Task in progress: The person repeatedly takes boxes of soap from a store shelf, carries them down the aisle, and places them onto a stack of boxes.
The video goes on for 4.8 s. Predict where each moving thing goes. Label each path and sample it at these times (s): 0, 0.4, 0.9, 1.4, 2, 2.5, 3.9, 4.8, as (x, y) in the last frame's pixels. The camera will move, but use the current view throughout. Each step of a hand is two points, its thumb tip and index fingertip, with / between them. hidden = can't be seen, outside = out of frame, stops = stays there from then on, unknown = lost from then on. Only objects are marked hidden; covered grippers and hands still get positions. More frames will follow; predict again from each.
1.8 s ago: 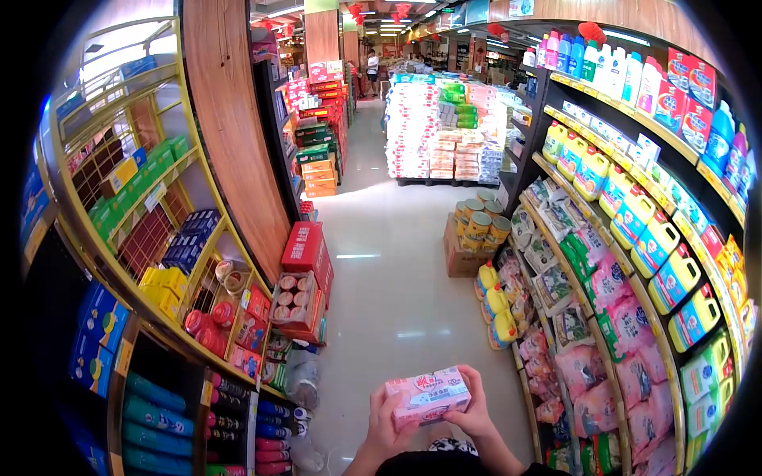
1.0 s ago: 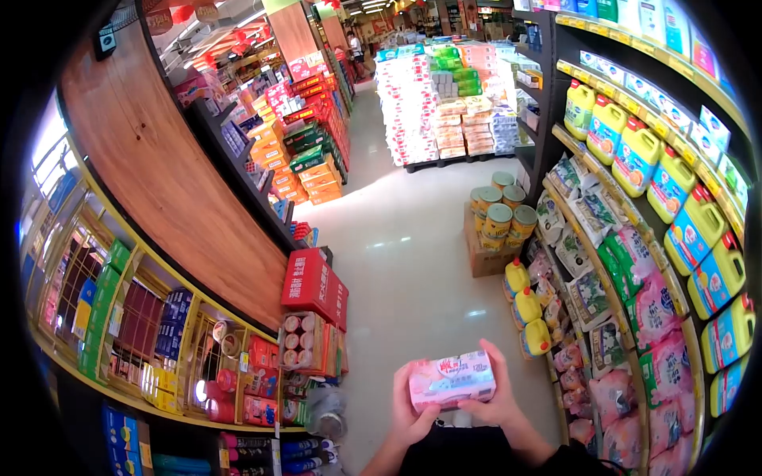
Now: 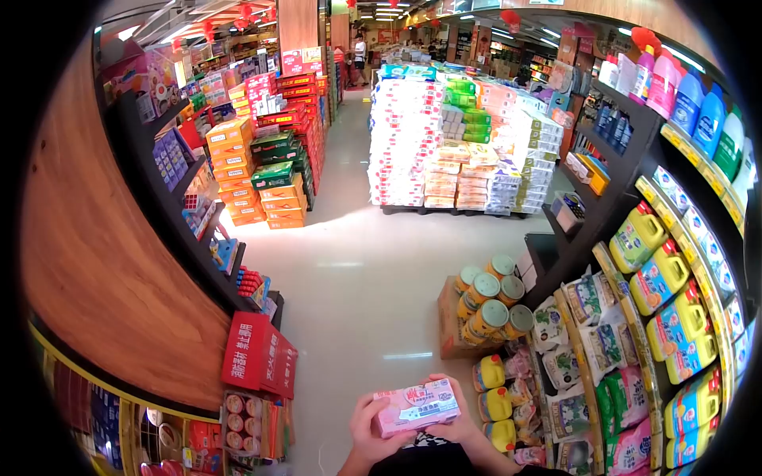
pink soap box: (416, 407) (422, 261) (387, 185) (317, 132) (312, 122) (336, 97) (287, 94) (302, 87)
left hand: (419, 433)/(385, 400) (415, 314)/(386, 286) (392, 237)/(368, 218) (332, 174)/(315, 160) (320, 157)/(307, 148) (335, 124)/(328, 117) (292, 112)/(289, 111) (302, 104)/(299, 104)
right hand: (421, 430)/(433, 377) (420, 314)/(425, 277) (395, 241)/(397, 218) (337, 176)/(342, 161) (324, 159)/(329, 150) (338, 124)/(344, 119) (295, 112)/(301, 110) (308, 103)/(310, 102)

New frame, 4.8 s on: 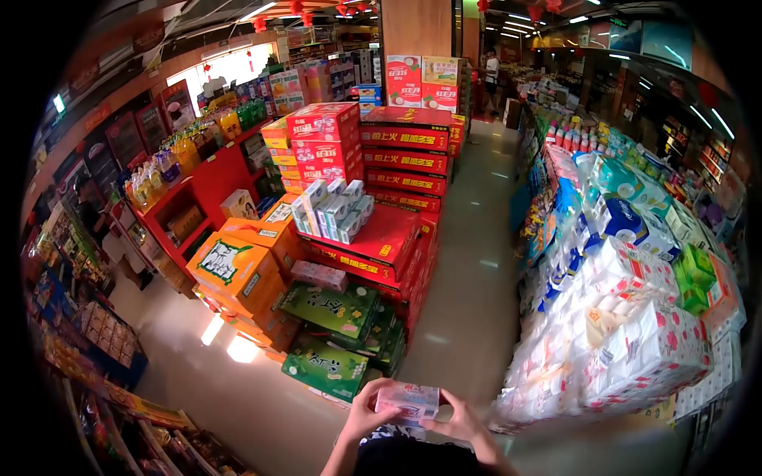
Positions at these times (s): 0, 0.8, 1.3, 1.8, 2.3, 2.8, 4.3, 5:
pink soap box: (407, 402) (361, 295) (349, 272) (348, 263) (345, 264) (352, 269) hidden hidden
left hand: (400, 408)/(390, 381) (354, 318)/(345, 312) (340, 298)/(342, 299) (345, 290)/(341, 291) (333, 286)/(336, 289) (336, 272)/(341, 274) outside unknown
right hand: (422, 423)/(431, 391) (381, 321)/(387, 314) (364, 303)/(373, 293) (361, 295)/(371, 278) (358, 296)/(372, 279) (415, 344)/(417, 342) outside unknown

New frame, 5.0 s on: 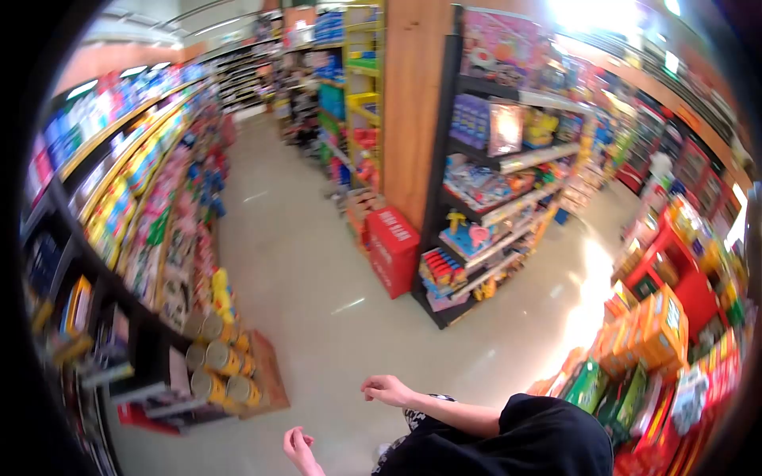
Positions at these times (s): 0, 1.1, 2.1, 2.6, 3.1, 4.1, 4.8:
left hand: (295, 430)/(301, 429) (257, 266)/(259, 268) (201, 234)/(205, 235) (190, 219)/(193, 220) (204, 191)/(206, 192) (219, 153)/(221, 153) (213, 148)/(214, 149)
right hand: (368, 390)/(363, 390) (305, 257)/(304, 259) (235, 230)/(234, 233) (217, 211)/(216, 214) (222, 189)/(221, 191) (237, 152)/(236, 154) (230, 145)/(229, 147)

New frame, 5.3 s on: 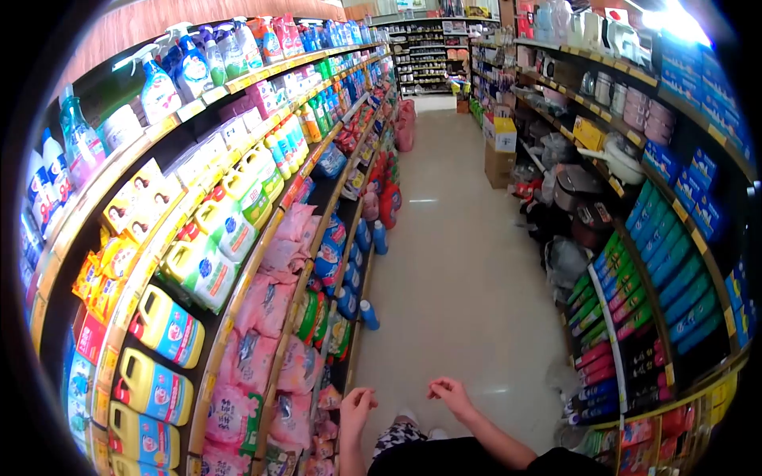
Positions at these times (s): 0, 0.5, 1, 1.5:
left hand: (369, 392)/(374, 393) (343, 285)/(348, 286) (351, 244)/(355, 246) (372, 185)/(375, 188)
right hand: (435, 386)/(431, 387) (409, 298)/(407, 300) (391, 258)/(389, 260) (405, 186)/(402, 188)

